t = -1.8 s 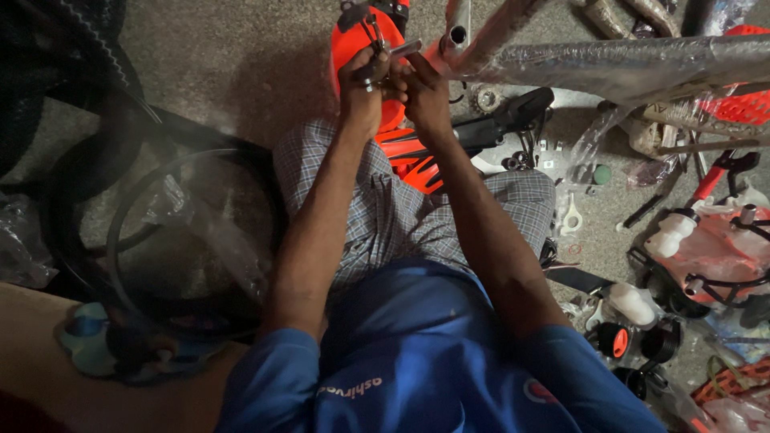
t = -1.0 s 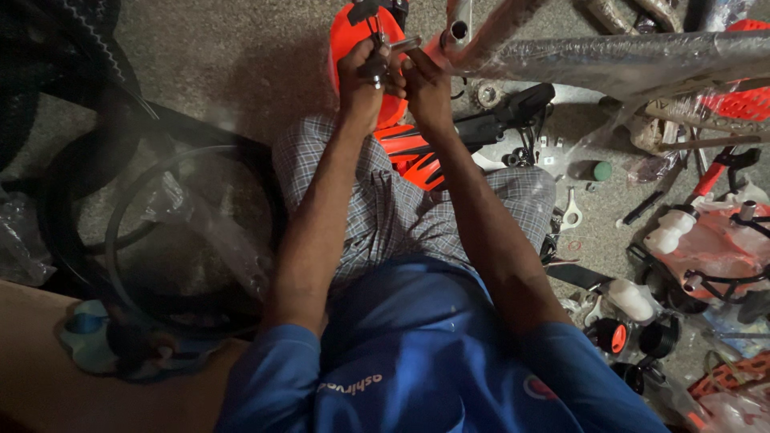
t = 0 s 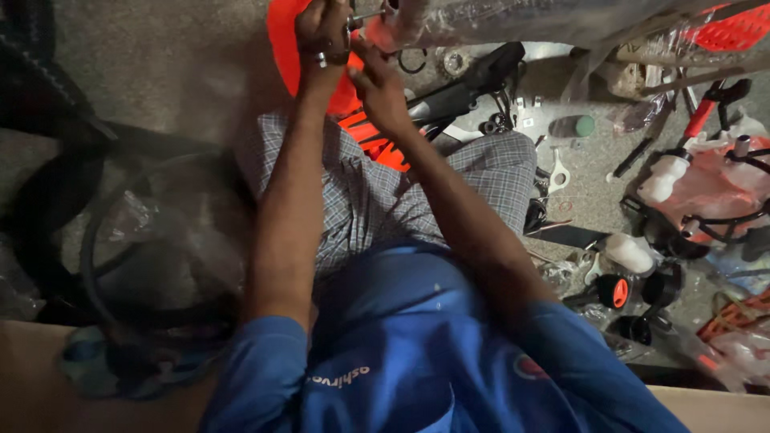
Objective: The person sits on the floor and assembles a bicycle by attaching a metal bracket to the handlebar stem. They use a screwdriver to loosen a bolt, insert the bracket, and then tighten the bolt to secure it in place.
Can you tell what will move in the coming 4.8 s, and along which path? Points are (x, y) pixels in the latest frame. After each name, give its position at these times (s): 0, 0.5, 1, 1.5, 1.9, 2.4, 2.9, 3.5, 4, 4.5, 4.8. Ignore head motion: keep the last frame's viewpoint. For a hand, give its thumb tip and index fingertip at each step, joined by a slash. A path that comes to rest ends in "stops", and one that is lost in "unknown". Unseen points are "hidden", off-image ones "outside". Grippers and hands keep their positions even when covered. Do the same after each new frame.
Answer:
black metal brake caliper with bolt: (342, 26) (332, 20) (328, 18) (331, 5) (326, 21) (325, 20) (308, 25) (316, 37) (317, 20) (319, 16) (331, 5)
large black and orange mudguard: (439, 106) (439, 106) (444, 112) outside outside outside outside outside outside outside outside
left hand: (343, 4)/(347, 7) outside/(326, 7) outside/(325, 13) outside/(333, 11) outside/(326, 17) outside/(327, 20) (326, 14)/(320, 22) (338, 33)/(338, 18) (324, 20)/(330, 14) (325, 21)/(327, 5) (339, 17)/(336, 0)
right hand: (353, 75)/(352, 56) (418, 158)/(424, 145) (413, 163)/(413, 151) outside/(765, 6) outside outside outside outside outside outside (377, 23)/outside

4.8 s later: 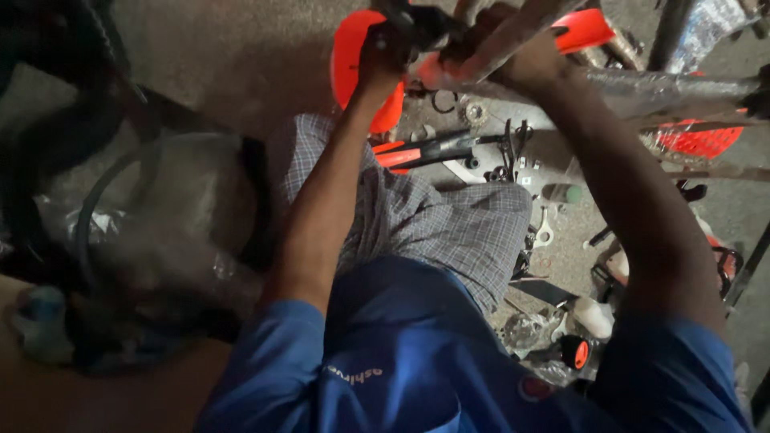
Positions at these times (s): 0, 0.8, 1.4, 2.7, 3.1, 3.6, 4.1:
black metal brake caliper with bolt: (397, 43) (372, 59) (391, 71) (396, 67) stops
large black and orange mudguard: (463, 30) (459, 48) (473, 39) (470, 33) (465, 36) (464, 37) hidden
left hand: (400, 55)/(402, 40) (390, 70)/(391, 62) (395, 65)/(397, 66) (413, 76)/(407, 63) (410, 69)/(415, 63) (413, 76)/(410, 71) (400, 58)/(395, 43)
right hand: (458, 68)/(463, 48) (484, 52)/(491, 37) (479, 46)/(487, 36) (481, 48)/(498, 32) (466, 61)/(478, 36) (458, 77)/(466, 41) unknown

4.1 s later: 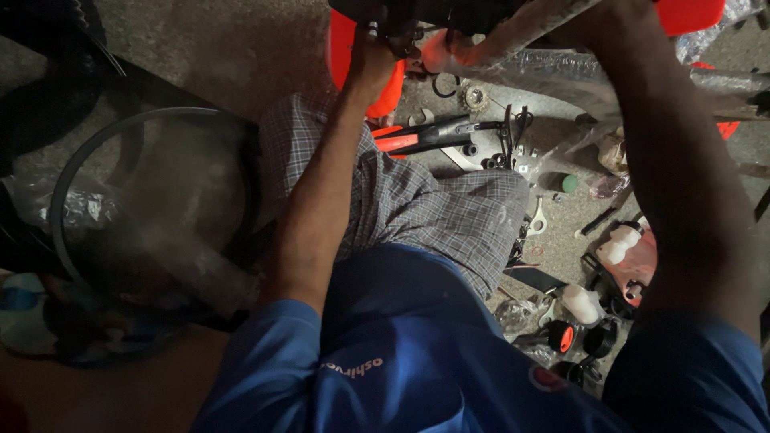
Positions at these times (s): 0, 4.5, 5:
black metal brake caliper with bolt: (397, 38) (429, 8) (434, 13)
large black and orange mudguard: hidden (607, 39) (545, 23)
plastic-wrapped bicycle fork: (520, 26) (489, 29) (499, 32)
left hand: (403, 31)/(398, 14) (434, 17)/(436, 22) (456, 22)/(460, 29)

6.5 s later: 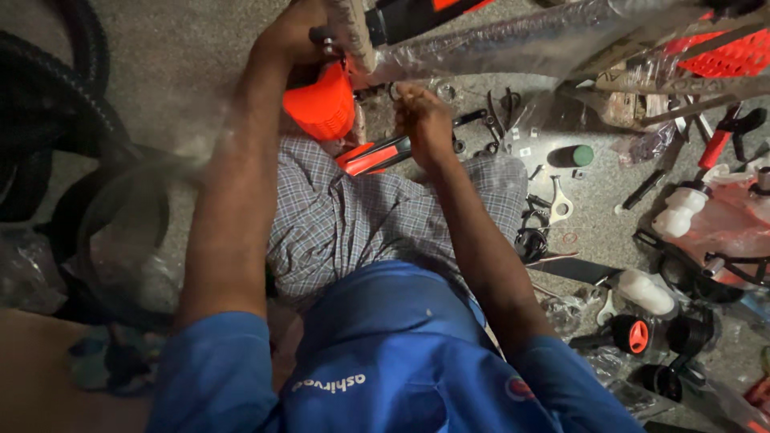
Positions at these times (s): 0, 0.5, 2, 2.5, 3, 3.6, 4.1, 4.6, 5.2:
black metal brake caliper with bolt: (327, 36) (330, 28) (334, 28) (337, 25) (341, 30) (340, 20) (334, 16) (341, 31) (336, 25)
large black and orange mudguard: (403, 17) (416, 13) (422, 2) (420, 2) (427, 6) (423, 4) (418, 6) (422, 9) outside
left hand: (341, 37)/(338, 17) (348, 38)/(348, 19) (360, 35)/(358, 6) (359, 36)/(358, 14) (364, 51)/(361, 30) (363, 35)/(359, 17) (357, 26)/(352, 9) (363, 16)/outside (348, 33)/(356, 14)
right hand: (410, 94)/(400, 87) (392, 54)/(388, 53) (397, 40)/(399, 39) (396, 38)/(402, 49) (393, 50)/(398, 58) (404, 109)/(397, 103) (409, 178)/(397, 175) (406, 153)/(406, 146) (409, 77)/(409, 67)

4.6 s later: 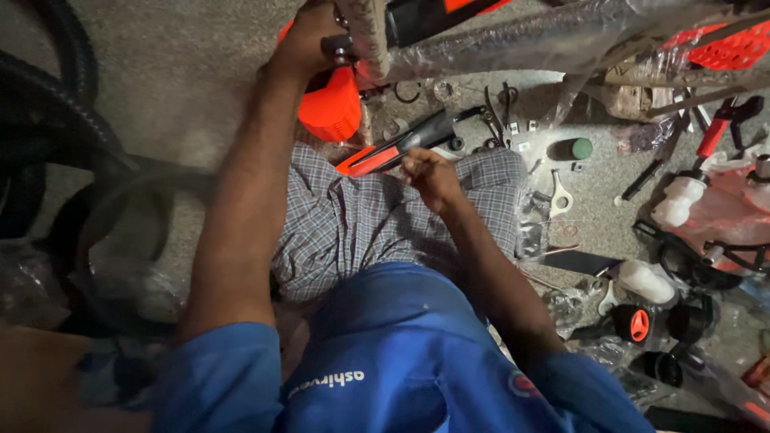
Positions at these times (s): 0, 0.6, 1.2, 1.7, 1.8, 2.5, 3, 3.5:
large black and orange mudguard: (419, 18) (418, 5) (422, 6) (426, 1) (427, 1) (415, 3) (413, 11) hidden
left hand: (360, 27)/(354, 7) (346, 44)/(353, 25) (363, 40)/(355, 7) (358, 33)/(353, 16) (357, 32)/(350, 12) (352, 26)/(347, 21) (351, 23)/(347, 26) (342, 36)/(337, 34)
right hand: (408, 160)/(408, 153) (408, 85)/(408, 76) (399, 72)/(396, 64) (398, 43)/(403, 42) (396, 43)/(393, 43) (392, 34)/(396, 40) (394, 32)/(398, 43) (393, 39)/(397, 50)

